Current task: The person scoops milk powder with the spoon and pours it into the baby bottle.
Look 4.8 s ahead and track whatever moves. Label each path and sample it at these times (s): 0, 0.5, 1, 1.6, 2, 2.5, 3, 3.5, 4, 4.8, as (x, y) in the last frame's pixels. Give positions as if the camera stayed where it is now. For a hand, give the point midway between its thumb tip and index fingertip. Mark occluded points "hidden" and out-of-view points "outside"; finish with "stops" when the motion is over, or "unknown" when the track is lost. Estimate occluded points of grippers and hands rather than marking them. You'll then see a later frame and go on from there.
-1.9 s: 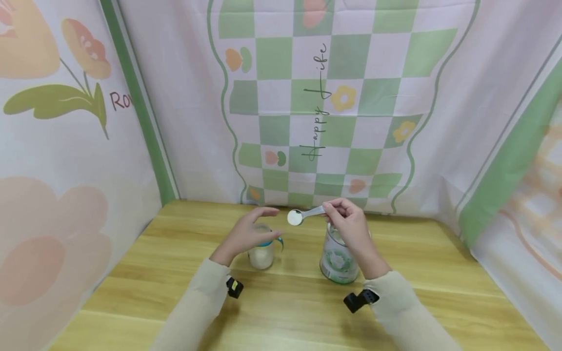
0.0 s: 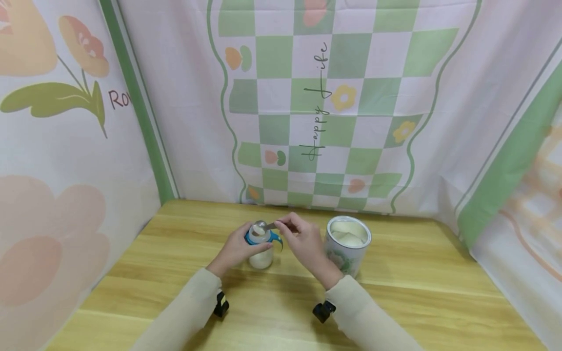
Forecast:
metal measuring spoon: (268, 226) (268, 229) (267, 233) (266, 234) (267, 233) (267, 230) (269, 226) (280, 224) (303, 225) (335, 219)
right hand: (287, 224) (284, 233) (285, 240) (288, 246) (289, 245) (288, 239) (292, 228) (304, 224) (328, 223) (364, 218)

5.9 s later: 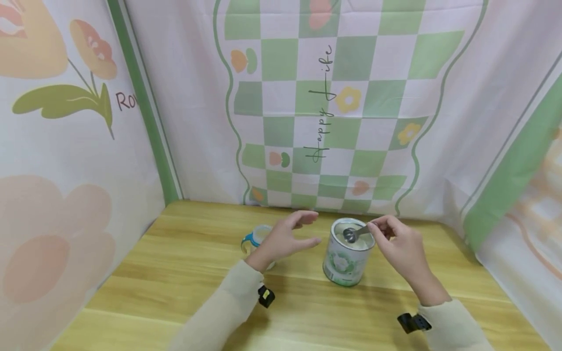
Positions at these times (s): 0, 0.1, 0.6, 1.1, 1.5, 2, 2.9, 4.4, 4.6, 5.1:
metal measuring spoon: (359, 232) (359, 232) (357, 237) (355, 238) (353, 238) (350, 238) (346, 239) (355, 234) stops
left hand: (331, 227) (336, 228) (351, 234) (362, 238) stops
right hand: (383, 227) (381, 227) (375, 231) (371, 232) (367, 233) (363, 237) (359, 240) (378, 228) (379, 229) (384, 228)

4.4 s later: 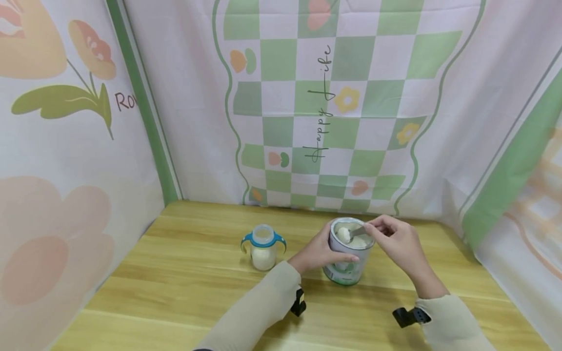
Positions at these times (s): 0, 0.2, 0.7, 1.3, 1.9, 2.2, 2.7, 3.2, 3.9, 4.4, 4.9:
metal measuring spoon: (354, 233) (354, 233) (355, 233) (362, 236) (362, 228) (361, 226) (359, 222) (346, 219) (322, 216) (305, 217) (292, 218)
left hand: (363, 237) (362, 237) (362, 237) (361, 237) (360, 235) (356, 233) (345, 226) (330, 221) (313, 218) (288, 223) (282, 229)
right hand: (378, 228) (378, 229) (383, 227) (393, 230) (393, 224) (392, 222) (390, 219) (378, 215) (353, 209) (335, 210) (320, 210)

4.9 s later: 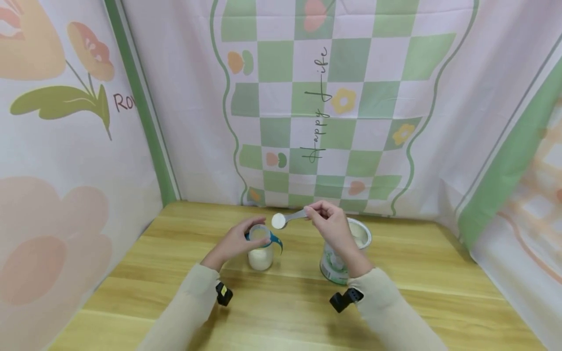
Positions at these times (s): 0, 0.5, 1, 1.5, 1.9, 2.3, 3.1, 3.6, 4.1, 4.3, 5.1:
metal measuring spoon: (289, 217) (277, 221) (272, 223) (269, 226) (268, 230) (267, 233) (266, 233) (265, 234) (268, 229) (269, 227) (284, 224)
right hand: (317, 210) (304, 214) (296, 218) (290, 224) (289, 233) (288, 240) (290, 249) (288, 246) (290, 235) (292, 229) (312, 218)

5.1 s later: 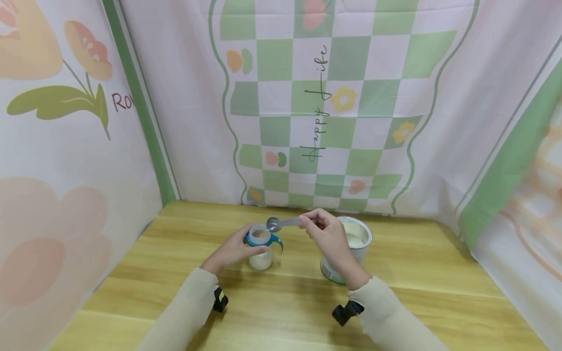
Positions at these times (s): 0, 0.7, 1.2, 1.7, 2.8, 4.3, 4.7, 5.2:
metal measuring spoon: (284, 223) (313, 222) (331, 221) (347, 223) (357, 234) (359, 232) (355, 235) (351, 239)
left hand: (277, 236) (278, 236) (280, 231) (302, 222) (344, 233) (360, 238) stops
right hand: (313, 218) (343, 214) (362, 213) (379, 216) (386, 229) (379, 231) (370, 235) (365, 239)

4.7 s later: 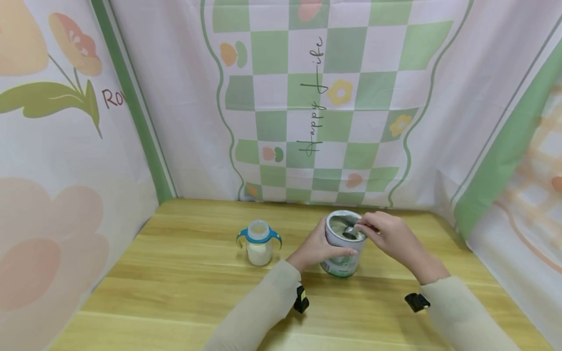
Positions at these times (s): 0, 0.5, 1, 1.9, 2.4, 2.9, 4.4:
metal measuring spoon: (354, 229) (350, 233) (347, 233) (350, 227) (350, 226) (350, 220) (344, 213)
right hand: (368, 229) (364, 233) (360, 237) (371, 217) (375, 214) (379, 210) (375, 205)

